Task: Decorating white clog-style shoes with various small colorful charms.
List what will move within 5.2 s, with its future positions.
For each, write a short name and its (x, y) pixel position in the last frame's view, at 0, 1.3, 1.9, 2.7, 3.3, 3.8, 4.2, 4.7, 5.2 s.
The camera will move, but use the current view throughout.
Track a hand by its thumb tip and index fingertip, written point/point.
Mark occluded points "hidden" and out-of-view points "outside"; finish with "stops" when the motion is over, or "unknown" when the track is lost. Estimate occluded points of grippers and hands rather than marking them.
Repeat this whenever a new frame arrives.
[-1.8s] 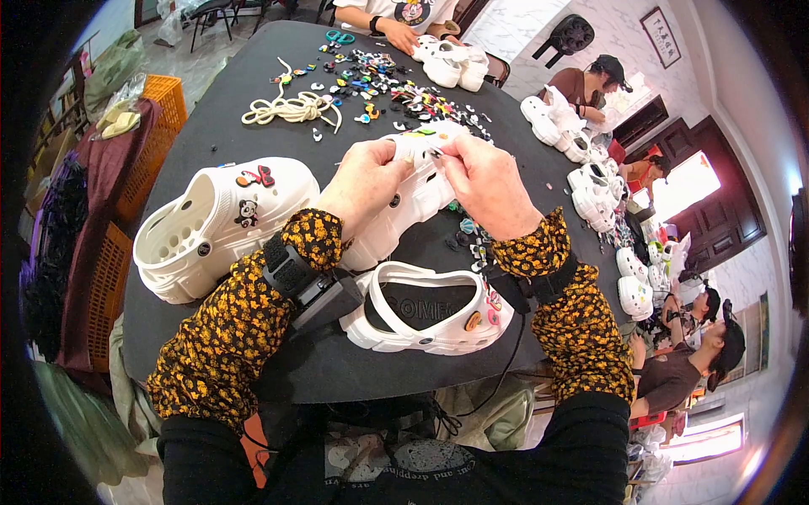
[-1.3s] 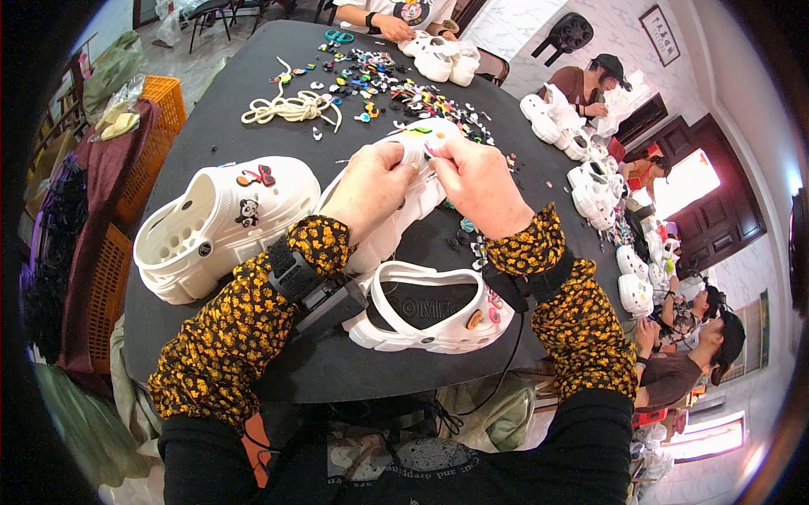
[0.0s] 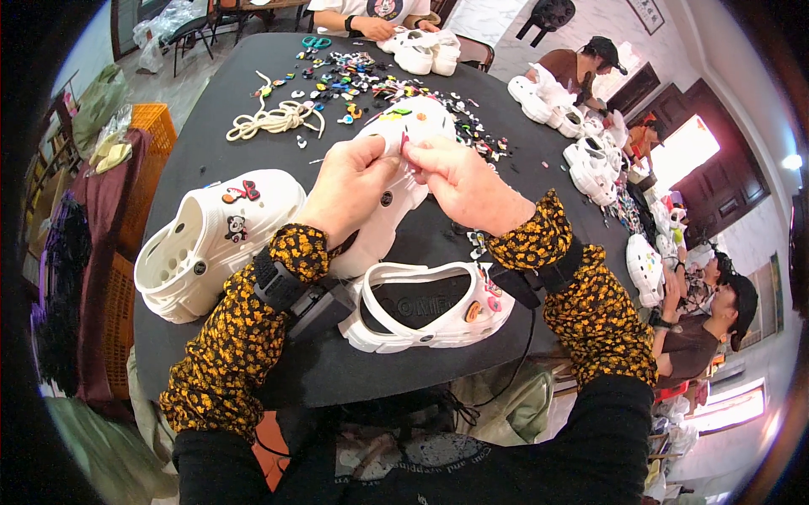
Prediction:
white clog with green and orange charms: (392, 187) (411, 180) (410, 198) stops
small dark charm: (406, 140) (476, 130) hidden hidden hidden hidden hidden hidden hidden
small teal charm: hidden hidden hidden hidden hidden hidden hidden (521, 273) (535, 252)
left hand: (392, 163)/(397, 169) (398, 169)/(406, 161) (393, 190)/(402, 184) stops
right hand: (424, 171)/(401, 156) (486, 137)/(481, 136) (535, 200)/(531, 193) (518, 238)/(515, 233) (534, 246)/(535, 240) (514, 228)/(514, 208) (539, 214)/(535, 198) (521, 281)/(523, 267) (541, 254)/(537, 248)

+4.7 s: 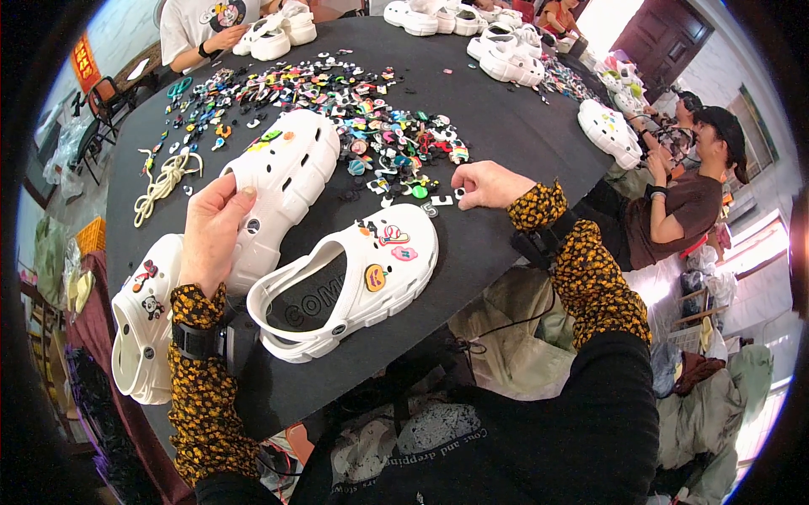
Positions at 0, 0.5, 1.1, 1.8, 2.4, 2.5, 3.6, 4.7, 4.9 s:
small teal charm: (459, 194) (458, 167) (406, 135) hidden hidden hidden hidden hidden hidden
right hand: (462, 203)/(459, 188) (464, 167)/(459, 162) (416, 135)/(408, 130) (456, 117)/(448, 108) (463, 130)/(452, 120) (465, 129)/(454, 120) (459, 139)/(446, 135) (451, 164)/(445, 154) (452, 159)/(441, 149)

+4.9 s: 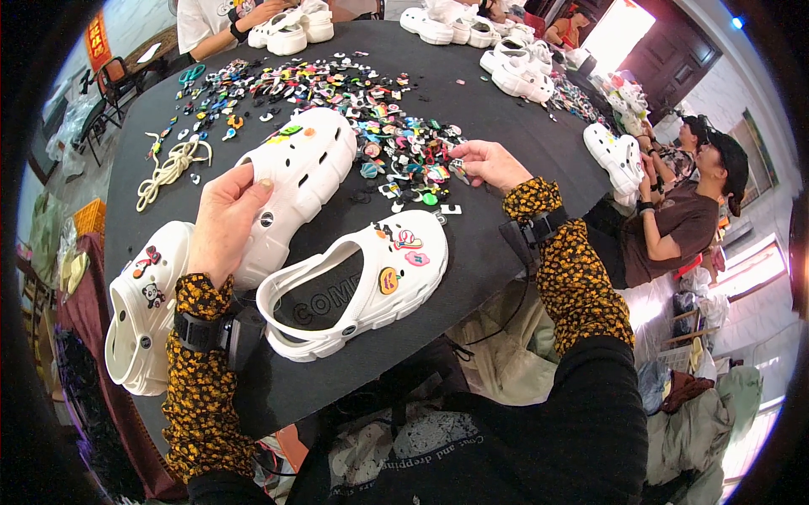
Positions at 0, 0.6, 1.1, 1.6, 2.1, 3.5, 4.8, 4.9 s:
small pale patterned charm: (456, 165) (459, 164) (465, 154) (460, 159) (458, 153) hidden (282, 147) (282, 150)
right hand: (462, 169)/(451, 158) (466, 165)/(458, 156) (469, 157)/(463, 148) (465, 161)/(460, 153) (462, 157)/(460, 153) (295, 130)/(293, 121) (301, 160)/(284, 149) (307, 168)/(284, 154)

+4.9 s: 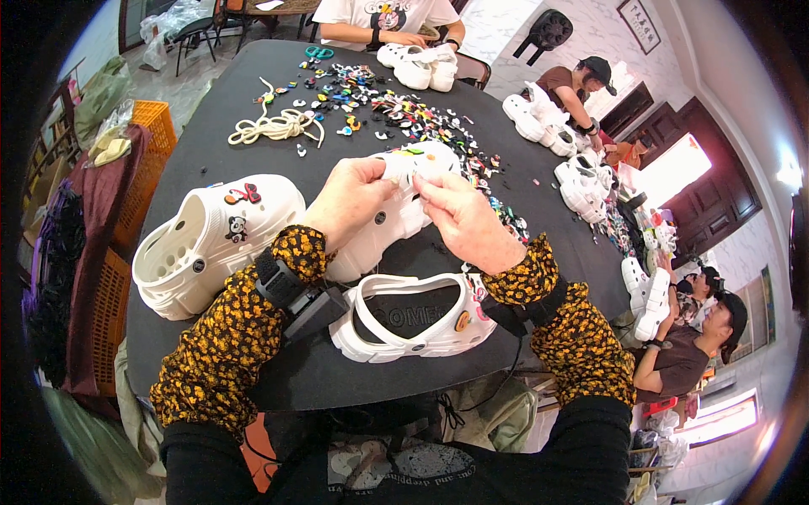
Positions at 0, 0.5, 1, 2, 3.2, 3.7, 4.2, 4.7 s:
left hand: (393, 189)/(402, 185) (399, 194)/(404, 198) (393, 185)/(402, 187) (385, 192)/(381, 195) (387, 191)/(394, 189) stops
right hand: (428, 204)/(415, 182) (434, 222)/(411, 189) (422, 204)/(407, 176) (507, 206)/(504, 197) (482, 220)/(467, 206) (484, 225)/(482, 217) (490, 226)/(487, 219) (504, 223)/(499, 219)

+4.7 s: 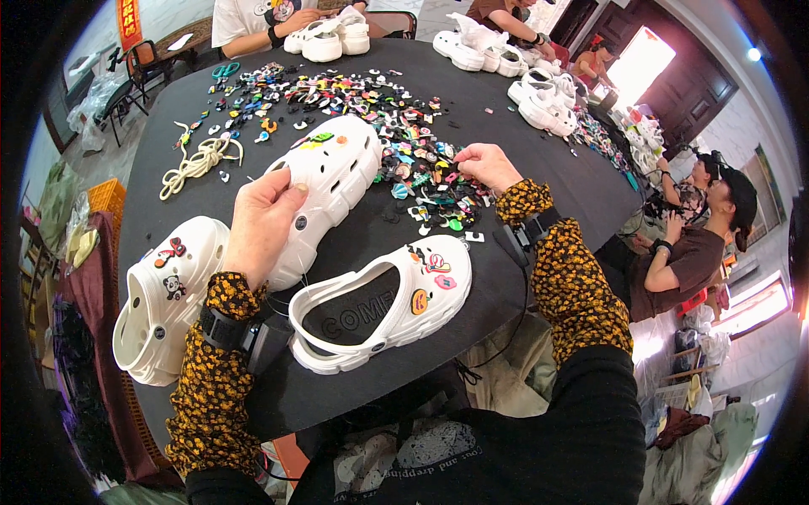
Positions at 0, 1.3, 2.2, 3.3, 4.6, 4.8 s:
right hand: (460, 166)/(455, 163) (448, 164)/(440, 159) (430, 175)/(420, 172) (444, 203)/(440, 191) (443, 190)/(426, 180) (444, 183)/(433, 175)

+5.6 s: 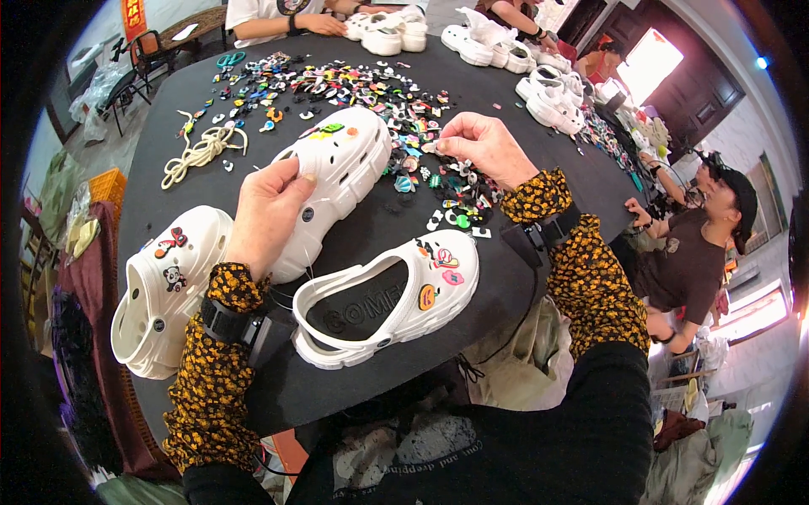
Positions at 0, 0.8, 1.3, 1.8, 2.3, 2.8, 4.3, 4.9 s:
white clog with green and orange charms: (329, 182) (314, 190) (316, 190) (317, 195) (313, 193) (310, 174) (312, 143) (327, 154)
black and white charm: (431, 148) (328, 148) (325, 148) (323, 155) (313, 147) (324, 141) hidden hidden
left hand: (312, 179)/(320, 173) (308, 172)/(319, 164) (309, 172)/(320, 162) (312, 171)/(319, 181) (305, 170)/(311, 177) (308, 173)/(302, 184) (296, 164)/(300, 156) (308, 176)/(304, 171)
right hand: (439, 145)/(439, 143) (344, 158)/(344, 146) (342, 163)/(338, 152) (360, 190)/(332, 171) (345, 187)/(320, 165) (357, 175)/(334, 160) (451, 140)/(446, 133) (440, 163)/(433, 155)

